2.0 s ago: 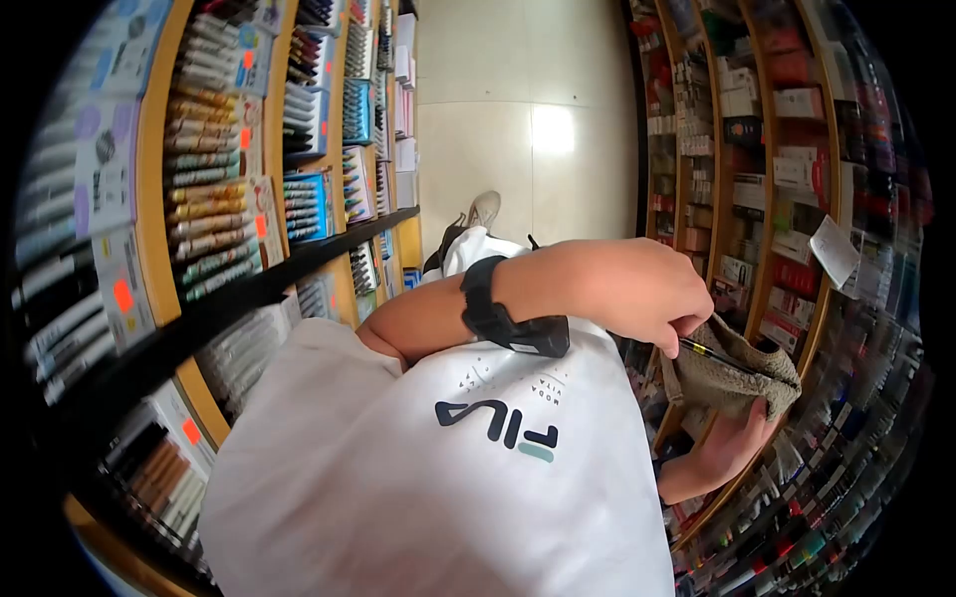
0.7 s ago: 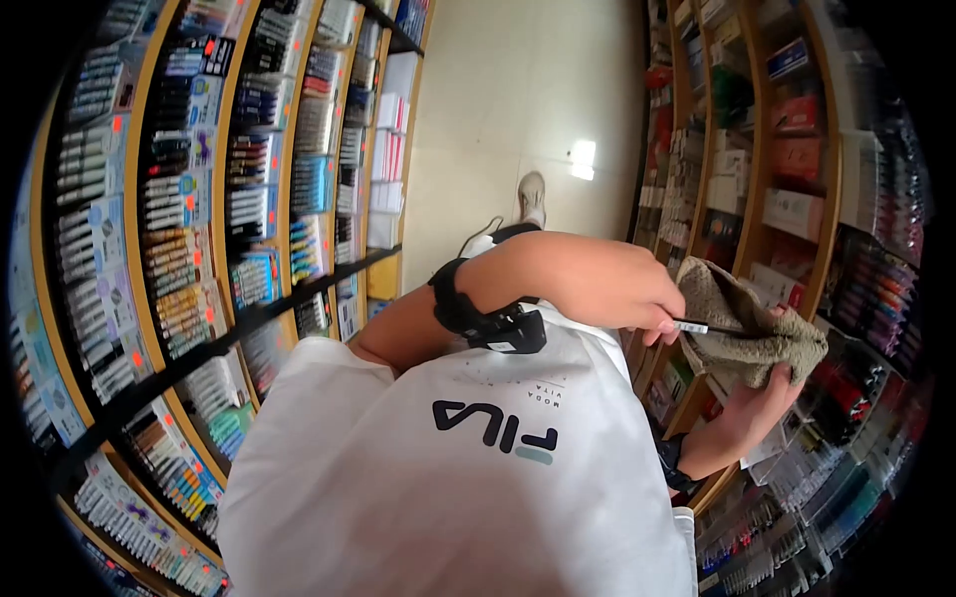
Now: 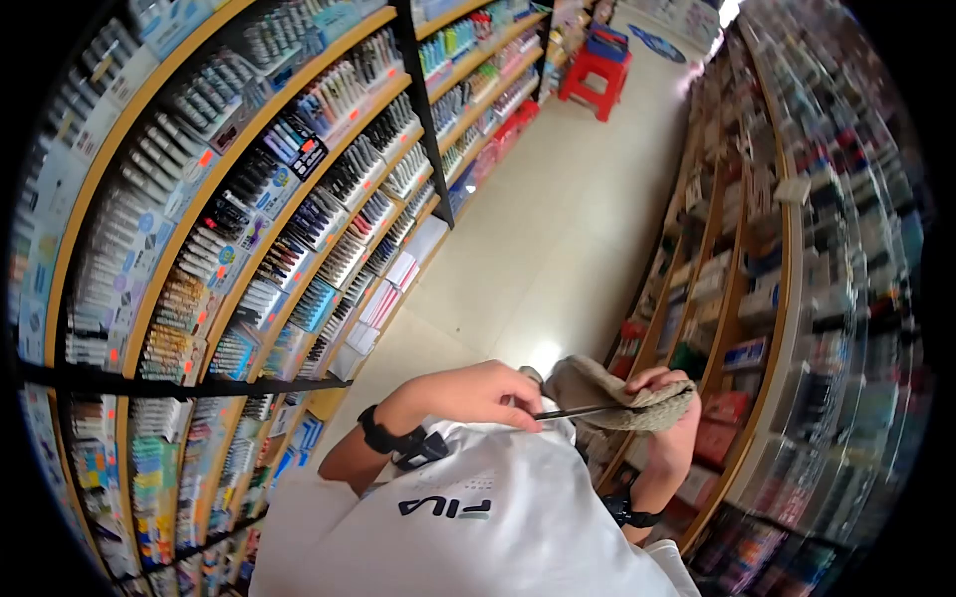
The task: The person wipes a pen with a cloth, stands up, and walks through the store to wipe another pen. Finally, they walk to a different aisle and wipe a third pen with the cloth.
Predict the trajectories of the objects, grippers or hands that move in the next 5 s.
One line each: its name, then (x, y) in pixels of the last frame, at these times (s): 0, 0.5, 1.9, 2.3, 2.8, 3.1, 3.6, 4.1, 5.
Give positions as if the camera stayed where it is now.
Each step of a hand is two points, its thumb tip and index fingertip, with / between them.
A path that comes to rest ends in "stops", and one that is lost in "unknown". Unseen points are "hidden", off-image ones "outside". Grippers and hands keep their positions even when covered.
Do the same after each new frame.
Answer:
black pen: (595, 409) (657, 321) (734, 255) (715, 255) (722, 255) (740, 258) (765, 259) (760, 261) (744, 286)
olive-beige cloth: (615, 400) (682, 305) (737, 261) (719, 256) (735, 250) (768, 245) (790, 255) (786, 259) (785, 280)
left hand: (534, 430)/(534, 424) (633, 356)/(620, 345) (719, 283)/(703, 276) (690, 293)/(681, 298) (707, 294)/(691, 300) (706, 292)/(701, 317) (727, 278)/(723, 271) (738, 279)/(733, 270) unknown
right hand: (637, 401)/(650, 392) (685, 302)/(674, 289) (765, 192)/(744, 180) (754, 179)/(734, 174) (771, 186)/(753, 178) (805, 190)/(786, 173) (819, 224)/(786, 213) (824, 209)/(810, 203) (829, 232)/(809, 220)

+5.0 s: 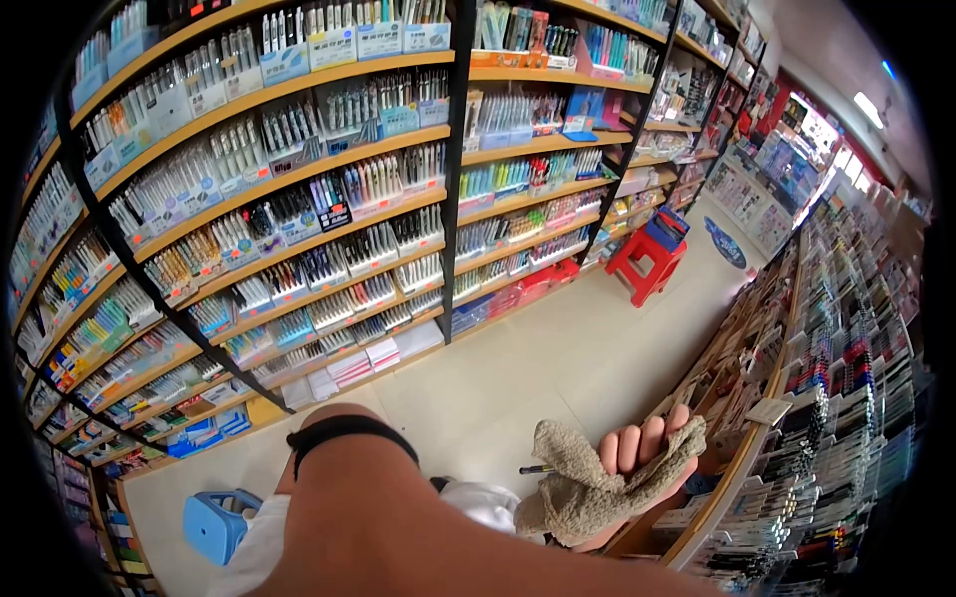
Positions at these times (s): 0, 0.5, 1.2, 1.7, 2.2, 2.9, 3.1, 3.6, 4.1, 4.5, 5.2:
black pen: (541, 469) (536, 463) (585, 430) (572, 433) (595, 416) (624, 394) (603, 421) (610, 435) (612, 413) (601, 411) (604, 436)
olive-beige cloth: (605, 485) (599, 483) (644, 446) (630, 456) (628, 443) (611, 433) (654, 441) (656, 443) (599, 454) (586, 443) (652, 451)
left hand: outside outside (544, 470)/(555, 458) (512, 427)/(513, 416) (508, 415)/(509, 405) (529, 434)/(529, 419) (530, 432)/(528, 431) (541, 447)/(531, 459) (536, 452)/(538, 441) (534, 447)/(532, 438) (549, 449)/(532, 457)
right hand: (704, 449)/(678, 429) (696, 452)/(668, 436) (731, 417)/(699, 413) (732, 424)/(691, 418) (711, 409)/(673, 406) (644, 433)/(608, 384) (700, 429)/(663, 384) (705, 426)/(681, 388) (606, 448)/(585, 410) (598, 442)/(590, 395) (690, 439)/(666, 396)

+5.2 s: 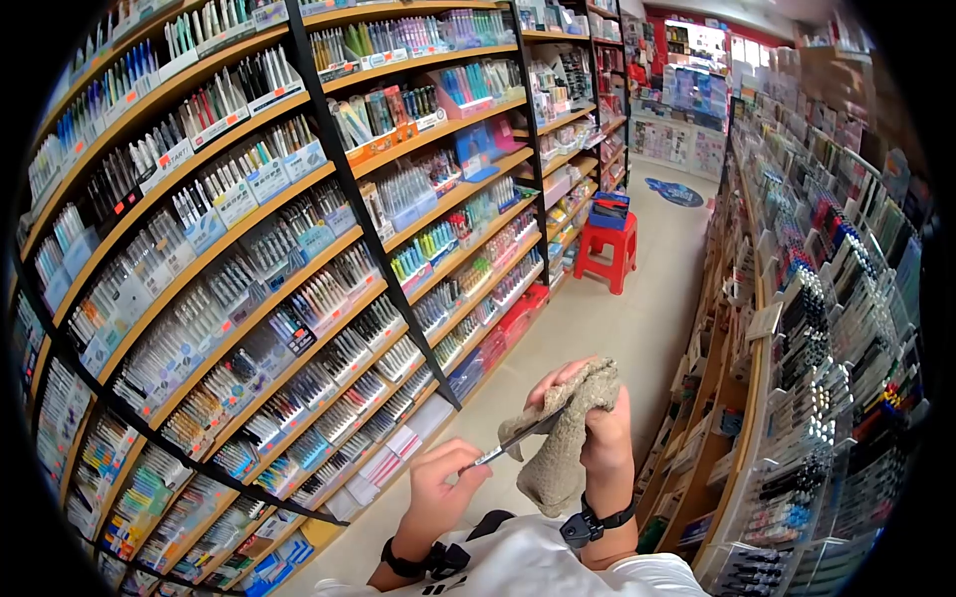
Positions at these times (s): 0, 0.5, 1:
black pen: (521, 436) (529, 436) (507, 423)
olive-beige cloth: (562, 433) (544, 444) (518, 445)
left hand: (485, 463)/(485, 474) (467, 460)/(485, 483) (465, 464)/(476, 463)
right hand: (588, 410)/(563, 380) (539, 437)/(529, 412) (506, 445)/(487, 417)

